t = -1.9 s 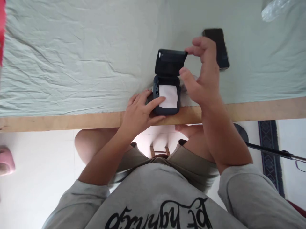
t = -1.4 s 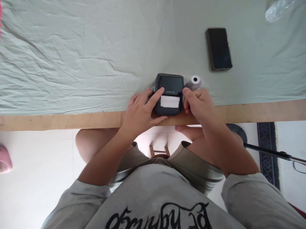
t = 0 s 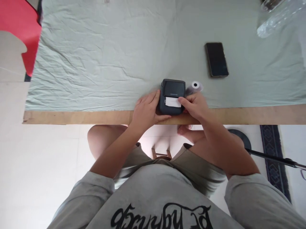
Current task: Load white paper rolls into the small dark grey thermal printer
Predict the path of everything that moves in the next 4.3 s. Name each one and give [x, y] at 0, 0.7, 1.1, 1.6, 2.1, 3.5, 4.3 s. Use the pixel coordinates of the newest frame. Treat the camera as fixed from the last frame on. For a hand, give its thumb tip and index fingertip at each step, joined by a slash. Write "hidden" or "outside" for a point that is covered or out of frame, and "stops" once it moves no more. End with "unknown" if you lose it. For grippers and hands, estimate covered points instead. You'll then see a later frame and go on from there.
white paper roll with wide black core: [173, 102] [173, 102] [173, 102] [175, 86] [225, 85] [224, 80] [224, 80]
white paper roll with narrow core: [195, 87] [195, 87] [195, 87] [195, 87] [195, 87] [203, 81] [177, 84]

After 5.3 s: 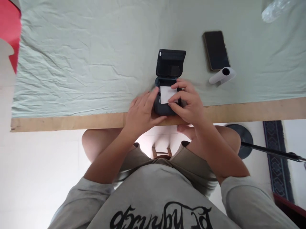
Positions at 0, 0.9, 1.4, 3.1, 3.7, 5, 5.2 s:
white paper roll with narrow core: [168, 94] [168, 102] [168, 102] [168, 102] [168, 102] [167, 90] [167, 91]
left hand: [166, 117]/[158, 88] [165, 116]/[164, 102] [166, 116]/[161, 92] [167, 116]/[156, 88] unknown
right hand: [171, 102]/[169, 104] [195, 79]/[194, 62] [174, 89]/[173, 80] [169, 119]/[172, 86] [170, 119]/[174, 81] [171, 86]/[167, 82] [169, 91]/[164, 84]

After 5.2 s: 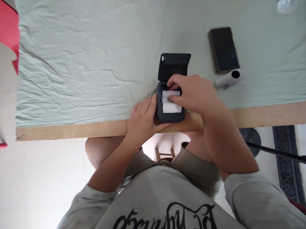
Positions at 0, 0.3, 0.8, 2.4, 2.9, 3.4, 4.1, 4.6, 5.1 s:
white paper roll with wide black core: [230, 78] [230, 78] [230, 78] [230, 78] [230, 78] [230, 78] [242, 75] [177, 86] [172, 90]
white paper roll with narrow core: [171, 97] [172, 97] [237, 86] [200, 90] stops
right hand: [173, 96]/[168, 89] [173, 96]/[168, 90] [235, 80]/[222, 73] unknown

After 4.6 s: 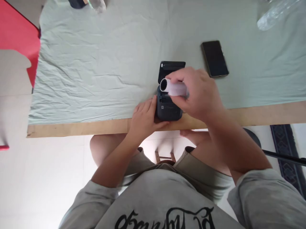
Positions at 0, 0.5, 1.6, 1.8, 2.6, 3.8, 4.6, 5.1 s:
white paper roll with wide black core: [174, 87] [170, 91] [171, 107] stops
left hand: [169, 122]/[157, 95] [169, 122]/[157, 97] [169, 122]/[166, 105] [168, 122]/[165, 106] [168, 122]/[164, 99] [171, 123]/[157, 95] [141, 98]/[139, 92] [141, 93]/[137, 100]
right hand: [176, 92]/[168, 85] [174, 93]/[168, 92] [183, 84]/[180, 74] [180, 84]/[175, 64] [175, 98]/[186, 104] [176, 117]/[174, 85] [177, 117]/[175, 85] unknown

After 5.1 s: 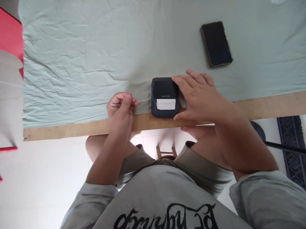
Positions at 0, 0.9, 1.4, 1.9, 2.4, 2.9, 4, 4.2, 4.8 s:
left hand: [131, 90]/[129, 99] [132, 92]/[133, 103] [146, 101]/[144, 90] [169, 121]/[151, 90] [168, 119]/[151, 90] [168, 120]/[151, 90] [163, 121]/[149, 96] [163, 124]/[150, 99] [168, 109]/[153, 80]

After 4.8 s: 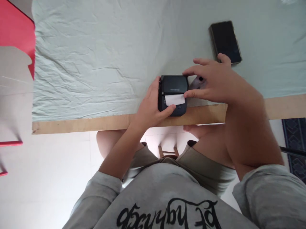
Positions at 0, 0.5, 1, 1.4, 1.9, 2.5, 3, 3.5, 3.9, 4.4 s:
white paper roll with wide black core: [175, 99] [175, 99] [172, 92] [170, 90] [261, 37] [228, 71] [221, 66] stops
white paper roll with narrow core: [199, 82] [199, 82] [199, 82] [199, 82] [199, 82] [199, 82] [199, 82] [198, 81] [197, 82] [193, 83]
right hand: [181, 92]/[179, 79] [190, 68]/[183, 57] [177, 88]/[173, 87] [175, 88]/[169, 85] [253, 50]/[244, 26] [213, 74]/[222, 79] [230, 69]/[227, 58] [194, 87]/[191, 71] [195, 87]/[191, 71] [191, 89]/[189, 73]

